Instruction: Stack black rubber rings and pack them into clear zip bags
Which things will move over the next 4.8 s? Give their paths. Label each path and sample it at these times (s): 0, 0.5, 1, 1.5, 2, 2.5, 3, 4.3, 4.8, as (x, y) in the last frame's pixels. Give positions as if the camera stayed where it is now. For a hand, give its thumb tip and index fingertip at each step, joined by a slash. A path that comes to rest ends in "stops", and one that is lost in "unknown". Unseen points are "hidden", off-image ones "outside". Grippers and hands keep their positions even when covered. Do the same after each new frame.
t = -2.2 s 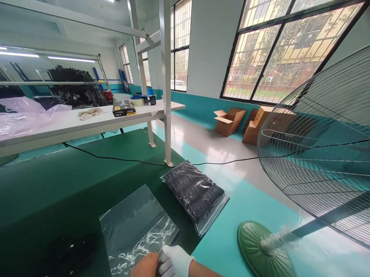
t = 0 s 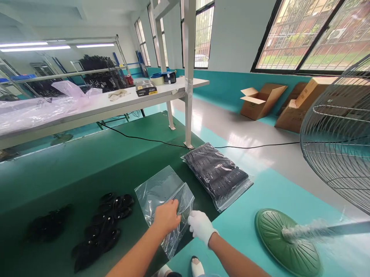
clear zip bag: (164, 204) (167, 203) (163, 203) (178, 204) (180, 206) (176, 204) (180, 202) stops
small black rubber ring bundle: (124, 212) (124, 212) (124, 212) (124, 212) (124, 212) (124, 212) (124, 212) (164, 186) (175, 178)
left hand: (176, 212)/(175, 209) (173, 199)/(172, 203) (175, 186)/(177, 185) (167, 196)/(163, 190) (168, 196)/(164, 186) (169, 192)/(165, 181) (167, 214)/(165, 199) (157, 189)/(161, 190) (163, 205)/(163, 201)

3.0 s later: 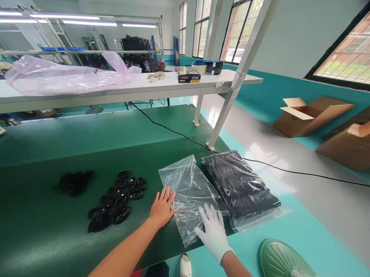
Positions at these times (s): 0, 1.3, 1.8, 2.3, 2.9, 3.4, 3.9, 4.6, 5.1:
small black rubber ring bundle: (136, 195) (178, 180) (189, 175) stops
stack of black rubber rings: (121, 215) (121, 215) (121, 215) (118, 225) (115, 228) (119, 242) (116, 238) (135, 227) (139, 223)
left hand: (176, 208)/(177, 192) (172, 181)/(175, 183) (175, 199)/(176, 195) (112, 235)/(116, 232) (111, 237)/(120, 223) (113, 230)/(124, 226) (111, 233)/(122, 226) (116, 223)/(118, 221) (118, 229)/(119, 230)
right hand: (199, 228)/(199, 207) (199, 241)/(193, 227) unknown

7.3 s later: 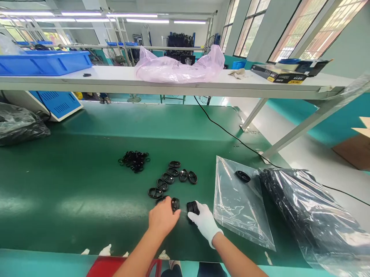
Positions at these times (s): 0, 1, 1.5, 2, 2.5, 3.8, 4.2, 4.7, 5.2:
stack of black rubber rings: (193, 210) (189, 213) (189, 213) (190, 212) (186, 214) (190, 208) (190, 207) (187, 210) (187, 211)
left hand: (174, 209)/(169, 203) (186, 227)/(185, 203) (187, 229)/(186, 203) (170, 214)/(169, 203) (179, 228)/(179, 204) (160, 208)/(158, 201) (168, 214)/(172, 195) (176, 228)/(179, 203) (181, 227)/(179, 203)

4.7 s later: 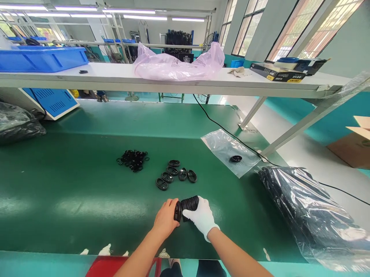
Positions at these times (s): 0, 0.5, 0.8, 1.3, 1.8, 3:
left hand: (176, 226)/(179, 201) (181, 226)/(179, 202) (181, 225)/(179, 201) (181, 225)/(180, 201) (183, 220)/(181, 198) (184, 219)/(181, 197)
right hand: (187, 211)/(195, 199) (187, 211)/(195, 200) (187, 211)/(196, 199) (185, 212)/(200, 194) (187, 208)/(200, 191) (191, 198)/(203, 189)

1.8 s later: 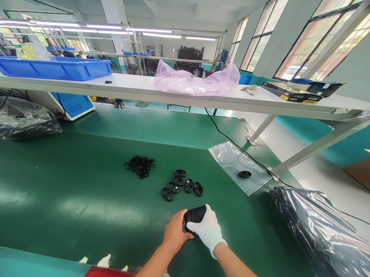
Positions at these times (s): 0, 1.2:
right hand: (193, 223)/(207, 205) (198, 212)/(210, 204)

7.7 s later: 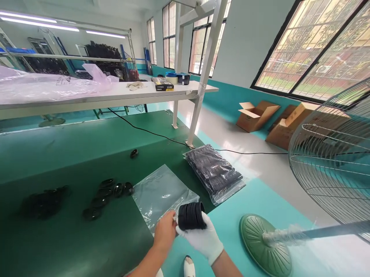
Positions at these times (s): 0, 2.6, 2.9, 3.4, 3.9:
clear zip bag: (163, 197) (183, 206) (181, 207) (181, 203) (181, 201)
stack of black rubber rings: (191, 216) (164, 184) (165, 180) stops
left hand: (175, 221)/(178, 220) (156, 215)/(154, 199) (155, 214)/(154, 199) (151, 211)/(154, 197) (151, 206)/(152, 192)
right hand: (202, 213)/(188, 211) (161, 190)/(162, 178) (162, 208)/(157, 201) unknown

